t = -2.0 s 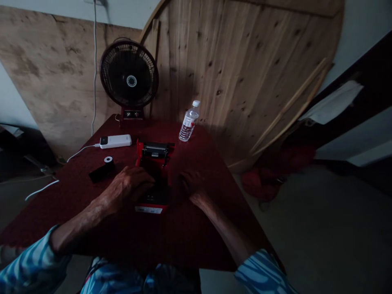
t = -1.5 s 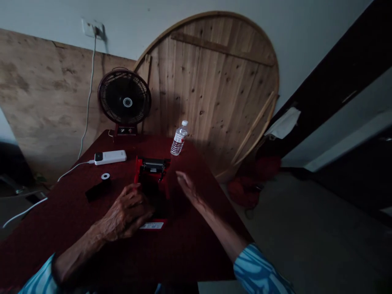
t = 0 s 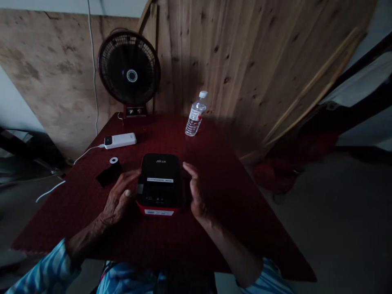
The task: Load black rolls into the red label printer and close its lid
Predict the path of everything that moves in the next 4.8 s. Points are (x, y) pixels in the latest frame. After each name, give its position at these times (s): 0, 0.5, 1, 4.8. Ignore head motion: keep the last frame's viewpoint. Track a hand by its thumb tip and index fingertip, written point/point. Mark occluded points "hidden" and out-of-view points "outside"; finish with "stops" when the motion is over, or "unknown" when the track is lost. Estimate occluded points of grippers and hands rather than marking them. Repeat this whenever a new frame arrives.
black roll with white core: (115, 166) (115, 166) (115, 166) (151, 173)
left hand: (130, 188)/(141, 173) (141, 187)/(144, 161) (140, 185)/(142, 161) (153, 182)/(156, 170)
right hand: (191, 183)/(178, 169) (180, 173)/(172, 166) (182, 174)/(174, 166) (179, 176)/(172, 169)

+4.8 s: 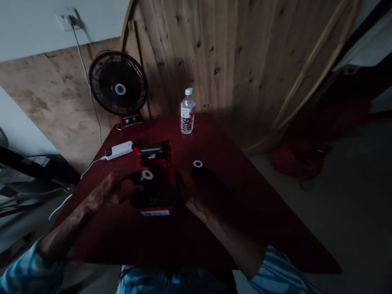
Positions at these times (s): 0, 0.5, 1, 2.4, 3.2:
left hand: (145, 186)/(149, 173) (155, 177)/(159, 182) (149, 191)/(152, 186) (143, 218)/(155, 207) (130, 190)/(139, 180)
right hand: (175, 177)/(169, 171) (178, 175)/(170, 165) (176, 176)/(169, 170) (170, 164)/(162, 165) (181, 190)/(166, 179)

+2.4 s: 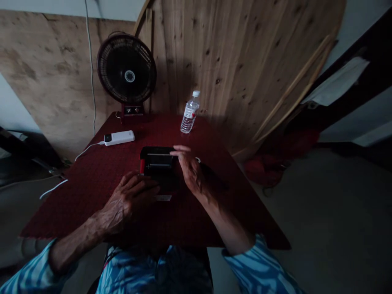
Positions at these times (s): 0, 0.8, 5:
red label printer with black lid: (159, 172) (159, 173) (161, 164)
black roll with white core: (198, 163) (198, 163) (159, 166)
left hand: (149, 199)/(162, 191) (135, 174)/(143, 166) (178, 156)/(176, 152)
right hand: (180, 153)/(168, 154) (185, 178)/(170, 167) unknown

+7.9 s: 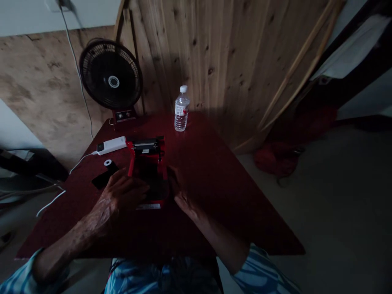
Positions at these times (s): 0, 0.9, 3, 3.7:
left hand: (141, 196)/(150, 191) (129, 192)/(134, 177) (148, 168)/(152, 172) (180, 161)/(186, 151)

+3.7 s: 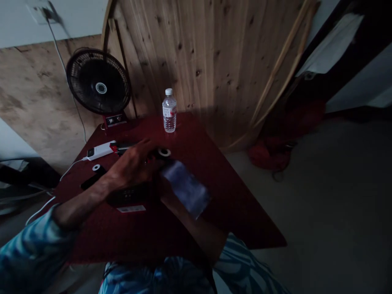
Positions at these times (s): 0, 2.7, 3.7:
black roll with white core: (161, 158) (180, 171) (180, 171)
left hand: (160, 161)/(166, 152) (137, 171)/(139, 175) (125, 202)/(132, 201)

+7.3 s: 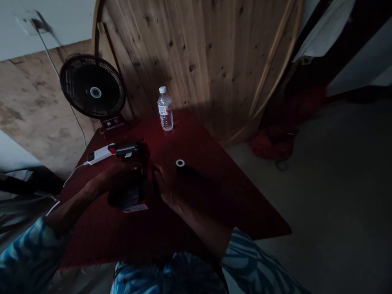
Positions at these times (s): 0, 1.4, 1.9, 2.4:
black roll with white core: (135, 172) (98, 176) stops
black roll with white core: (181, 167) (181, 167) (182, 180) (135, 186)
left hand: (135, 173)/(145, 171) (181, 166)/(187, 158) (178, 173)/(184, 168) (125, 198)/(128, 186)

